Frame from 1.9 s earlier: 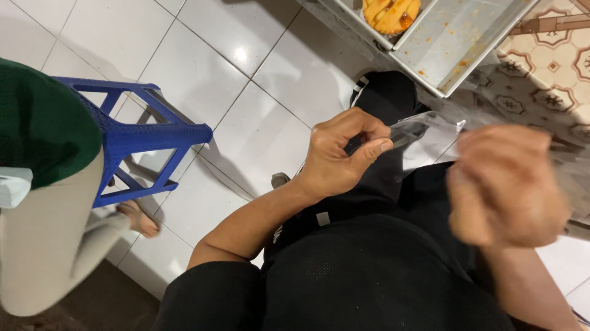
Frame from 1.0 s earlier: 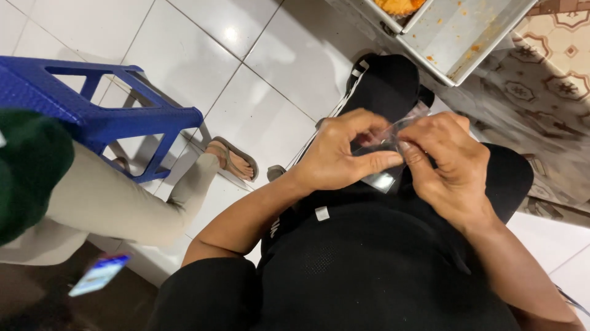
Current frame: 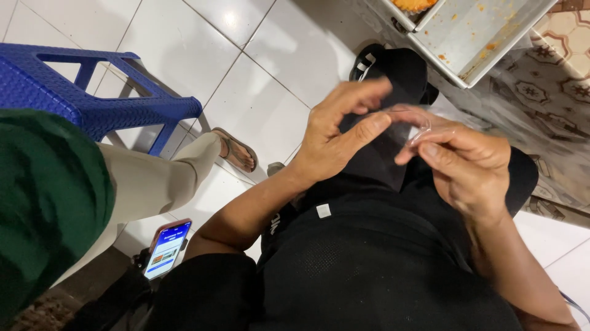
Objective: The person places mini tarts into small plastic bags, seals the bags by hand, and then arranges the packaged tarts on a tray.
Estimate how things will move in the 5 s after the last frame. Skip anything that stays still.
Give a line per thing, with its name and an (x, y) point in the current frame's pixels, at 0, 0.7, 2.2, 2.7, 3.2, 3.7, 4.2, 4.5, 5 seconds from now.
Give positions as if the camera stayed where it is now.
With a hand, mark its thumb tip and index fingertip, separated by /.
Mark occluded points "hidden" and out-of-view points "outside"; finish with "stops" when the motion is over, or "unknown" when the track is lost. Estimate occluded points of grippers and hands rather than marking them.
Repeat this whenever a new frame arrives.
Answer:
small clear plastic bag: (392, 143) (398, 133) (381, 95) (396, 96) (354, 83) (346, 63) (359, 60) (375, 62) (483, 105)
left hand: (382, 122)/(382, 87) (368, 100)/(380, 91) (363, 69)/(402, 37) (400, 66)/(373, 25) (346, 42)/(341, 16) (323, 20)/outside (329, 10)/outside (359, 12)/outside (496, 51)/(514, 4)
right hand: (420, 151)/(416, 141) (385, 155)/(380, 144) (392, 136)/(380, 113) (386, 146)/(380, 109) outside outside outside outside outside

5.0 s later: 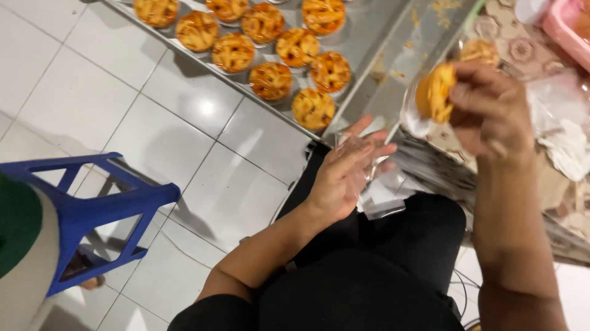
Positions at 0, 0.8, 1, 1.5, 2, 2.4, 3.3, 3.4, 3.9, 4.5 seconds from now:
small clear plastic bag: (373, 179) (402, 211) (406, 218) (398, 213) (395, 215) (404, 223) (427, 208) (432, 207) (451, 202) (481, 208)
lattice-topped mini tart in paper cup: (435, 94) (434, 170) (438, 170) (428, 171) (430, 181) (437, 197) (460, 258) (454, 256) (462, 244) (475, 246)
left hand: (368, 148)/(373, 119) (409, 185)/(424, 151) (414, 195)/(425, 150) (405, 193)/(415, 141) (399, 187)/(424, 157) (404, 196)/(421, 190) (434, 177)/(441, 153) (440, 178)/(445, 153) (479, 202)/(459, 143) (504, 225)/(496, 152)
right hand: (451, 94)/(443, 72) (439, 183)/(452, 144) (429, 183)/(459, 142) (423, 183)/(445, 142) (447, 194)/(434, 165) (450, 210)/(450, 179) (464, 279)/(494, 269) (463, 277)/(486, 268) (459, 259)/(498, 263) (466, 260)/(518, 254)

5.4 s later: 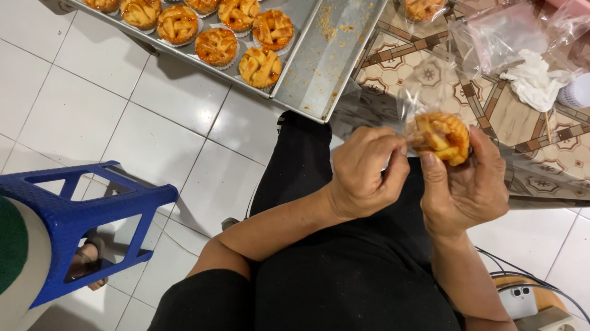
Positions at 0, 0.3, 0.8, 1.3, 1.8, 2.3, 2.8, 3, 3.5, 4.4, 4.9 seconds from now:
small clear plastic bag: (428, 115) (418, 115) (404, 156) (377, 210) (413, 226) (423, 228) (429, 229) (433, 230) (429, 232) (436, 226) (436, 212)
lattice-topped mini tart in paper cup: (440, 138) (428, 137) (407, 162) (388, 196) (421, 211) (426, 210) (431, 212) (434, 213) (431, 222) (430, 231) (431, 218)
left hand: (399, 144)/(401, 147) (414, 158)/(413, 158) (409, 173)/(414, 139) (390, 176)/(390, 167) (415, 206)/(417, 195) (415, 206)/(414, 200) (425, 207)/(420, 205) (431, 207)/(425, 207) (427, 203)/(422, 207) (431, 260)/(435, 218) (435, 225)/(443, 200)
right hand: (431, 150)/(474, 132) (426, 151)/(462, 132) (412, 175)/(409, 146) (395, 188)/(393, 175) (428, 201)/(426, 195) (441, 213)/(446, 208) (446, 208)/(447, 208) (451, 209)/(449, 210) (451, 209)/(447, 211) (466, 219)/(462, 219) (438, 225)/(450, 211)

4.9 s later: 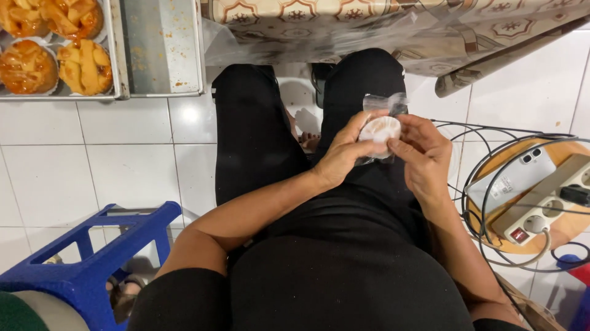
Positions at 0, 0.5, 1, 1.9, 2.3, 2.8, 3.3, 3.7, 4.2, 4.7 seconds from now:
small clear plastic bag: (383, 127) (385, 140) (385, 155) (390, 153) (390, 160) (390, 160) (371, 120) (394, 120) (387, 131) (394, 127)
lattice-topped mini tart in paper cup: (380, 136) (384, 149) (385, 157) (389, 157) (390, 162) (390, 163) (370, 132) (395, 128) (383, 138) (391, 132)
left hand: (384, 144)/(386, 110) (378, 124)/(386, 120) (383, 135)/(377, 144) (386, 141)/(379, 150) (394, 151)/(380, 159) (389, 149)/(387, 156) (354, 117)/(352, 134) (376, 121)/(373, 105) (385, 111)/(386, 111) (394, 122)/(390, 116)
right hand: (390, 141)/(399, 119) (402, 127)/(398, 120) (388, 127)/(389, 130) (402, 137)/(403, 139) (401, 141)/(401, 144) (401, 135)/(399, 137) (468, 105)/(461, 106) (387, 139)/(401, 107) (407, 123)/(398, 114) (414, 112)/(413, 108)

